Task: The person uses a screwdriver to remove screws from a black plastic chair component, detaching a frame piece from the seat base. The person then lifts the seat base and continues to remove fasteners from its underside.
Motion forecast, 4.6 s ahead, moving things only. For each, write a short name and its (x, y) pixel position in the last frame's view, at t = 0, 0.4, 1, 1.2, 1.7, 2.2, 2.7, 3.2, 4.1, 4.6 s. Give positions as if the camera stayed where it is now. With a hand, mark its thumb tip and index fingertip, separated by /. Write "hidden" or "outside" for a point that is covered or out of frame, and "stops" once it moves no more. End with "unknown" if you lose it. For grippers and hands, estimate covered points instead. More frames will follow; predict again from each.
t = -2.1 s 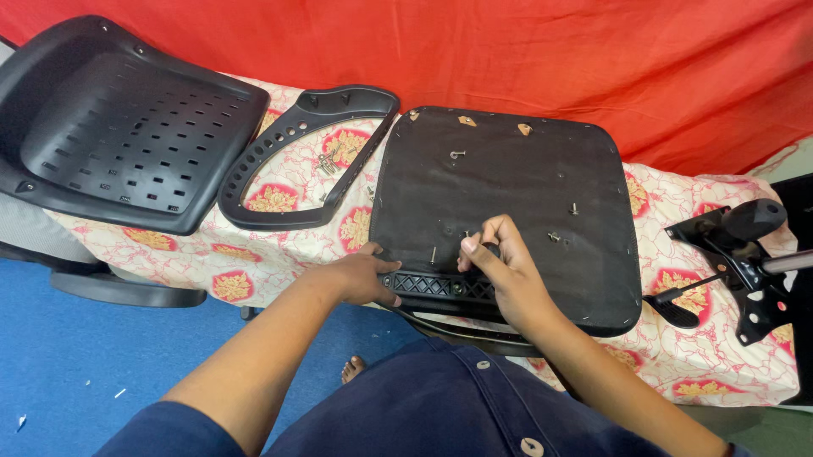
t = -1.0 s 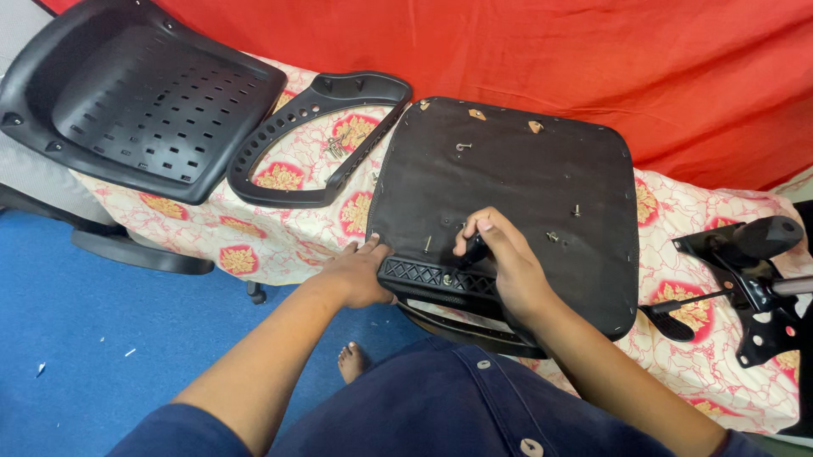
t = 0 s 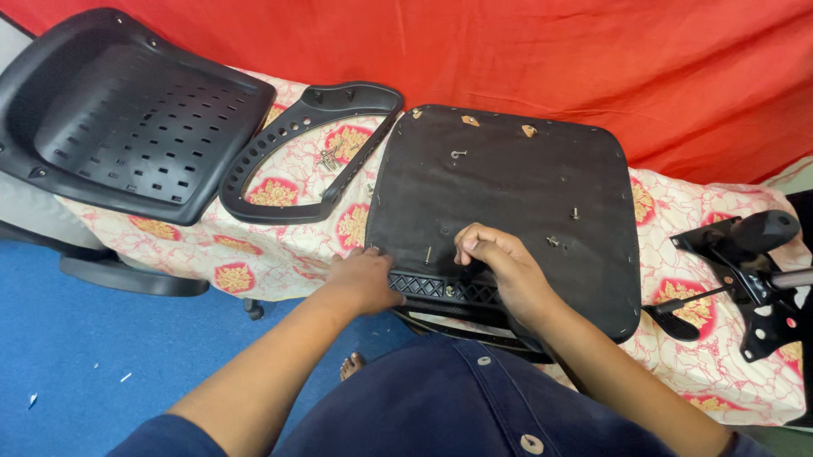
black-handled screwdriver: (473, 267) (480, 264) (571, 278) (568, 277) (572, 272) (576, 279) (580, 279) (566, 279) stops
left hand: (401, 304)/(386, 266) (439, 308)/(451, 290) (443, 281)/(449, 283) (448, 281)/(453, 278) (454, 287)/(460, 280) (461, 293)/(466, 280) (462, 293)/(469, 279) (464, 288)/(471, 271) (458, 287)/(453, 287) (451, 285)/(445, 279)
right hand: (468, 240)/(469, 265) (501, 242)/(505, 262) (594, 260)/(586, 274) (577, 257)/(573, 273) (584, 250)/(579, 264) (586, 258)/(582, 272) (586, 257)/(581, 274) (563, 261)/(560, 279) (568, 260)/(564, 280) (569, 262)/(565, 284)

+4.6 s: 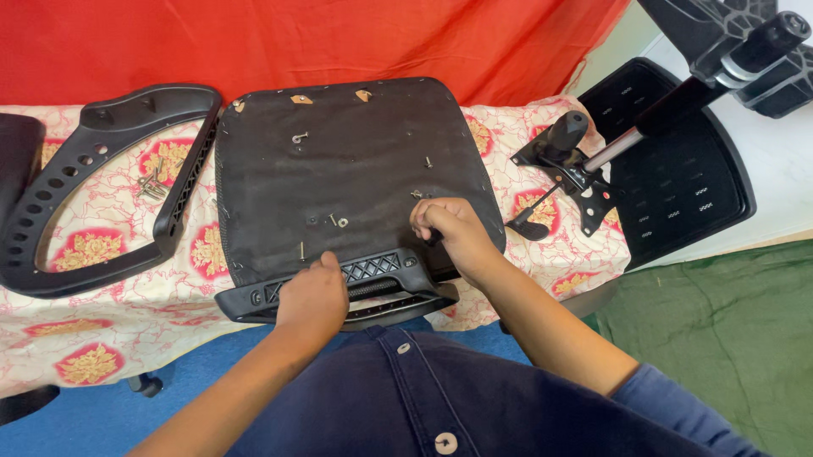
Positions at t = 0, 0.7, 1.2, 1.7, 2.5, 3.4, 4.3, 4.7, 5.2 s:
black-handled screwdriver: (432, 237) (430, 244) (433, 247) (447, 238) (440, 234) (439, 236) (412, 233) (423, 234) (408, 236)
left hand: (334, 277)/(327, 273) (344, 252)/(330, 249) (335, 234)/(324, 226) (349, 299)/(339, 266) (341, 298)/(341, 263) (339, 293)/(341, 258) (336, 297)/(337, 259) (330, 299)/(329, 265) (324, 304)/(327, 269)
right hand: (425, 217)/(428, 238) (422, 227)/(431, 247) (425, 230)/(432, 248) (443, 220)/(449, 237) (458, 203)/(456, 227) (466, 205)/(460, 229) (415, 196)/(412, 217) (422, 206)/(425, 235) (405, 203)/(412, 217)

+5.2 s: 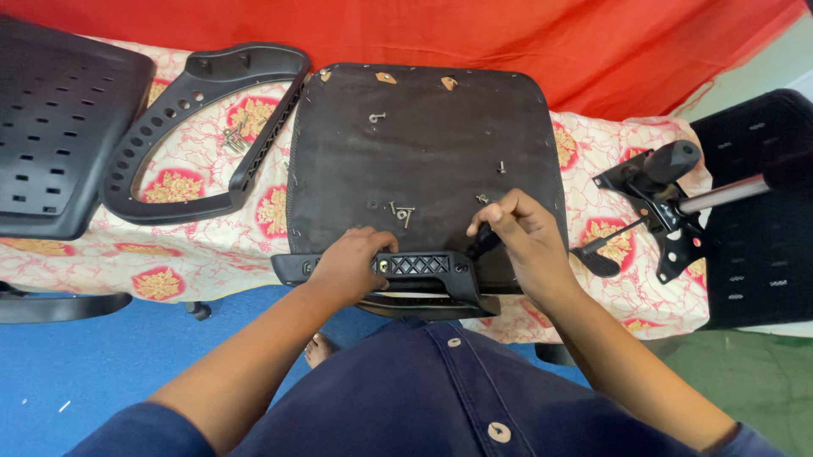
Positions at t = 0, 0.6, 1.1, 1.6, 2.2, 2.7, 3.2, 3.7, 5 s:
left hand: (381, 285)/(391, 252) (393, 293)/(392, 246) (393, 305)/(397, 239) (391, 306)/(397, 230) (391, 306)/(399, 230) (392, 306)/(397, 231) (393, 308)/(396, 234) (388, 307)/(393, 233) (382, 310)/(390, 234)
right hand: (491, 207)/(493, 222) (474, 225)/(474, 234) (507, 197)/(492, 236) (498, 215)/(500, 222) (485, 222)/(481, 228) (483, 224)/(478, 234) (482, 233)/(490, 238) (508, 206)/(491, 235) (484, 204)/(467, 225)

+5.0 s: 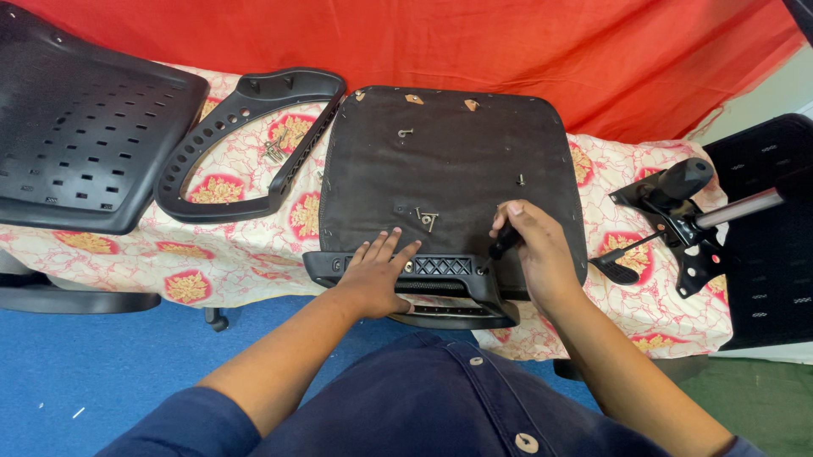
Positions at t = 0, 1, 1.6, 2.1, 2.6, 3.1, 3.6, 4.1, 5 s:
black-handled screwdriver: (504, 240) (520, 242) (513, 253) (514, 250) (511, 252) (503, 250) (516, 252) (512, 246) (516, 239)
right hand: (516, 205)/(499, 225) (555, 193)/(539, 211) (540, 208)/(524, 236) (541, 212)/(529, 223) (529, 215)/(516, 234) (518, 212)/(507, 220) (544, 210)/(532, 221) (536, 209)/(528, 219) (541, 205)/(526, 212)

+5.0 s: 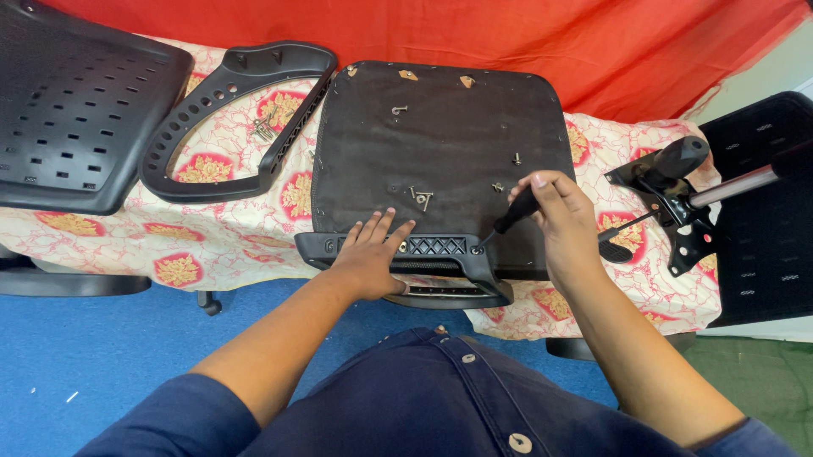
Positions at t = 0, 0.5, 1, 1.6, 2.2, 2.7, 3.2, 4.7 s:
left hand: (404, 293)/(412, 219) (405, 293)/(411, 220) (406, 293)/(412, 220) (410, 291)/(415, 217) (420, 259)/(390, 208) (405, 283)/(387, 212) (376, 283)/(386, 215) (398, 253)/(377, 179)
right hand: (541, 178)/(525, 185) (529, 194)/(508, 204) (529, 180)/(508, 202) (514, 176)/(493, 209) (523, 176)/(514, 188) (547, 179)/(531, 181) (547, 166)/(521, 197) (551, 178)/(530, 193)

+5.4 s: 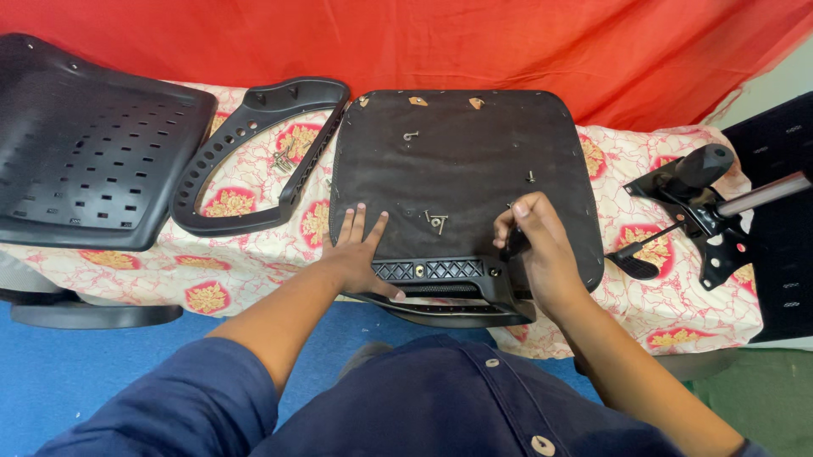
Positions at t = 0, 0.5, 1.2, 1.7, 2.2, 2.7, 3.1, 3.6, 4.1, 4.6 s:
black-handled screwdriver: (514, 244) (523, 234) (519, 232) (528, 243) (531, 245) (530, 244) (527, 241) (545, 239) (522, 242) (517, 244)
right hand: (523, 205)/(516, 219) (538, 199)/(524, 213) (530, 200)/(527, 201) (540, 208)/(527, 229) (546, 205)/(534, 225) (545, 205)/(533, 237) (541, 206)/(539, 215) (574, 200)/(565, 212) (538, 205)/(522, 233) (526, 209)/(513, 219)

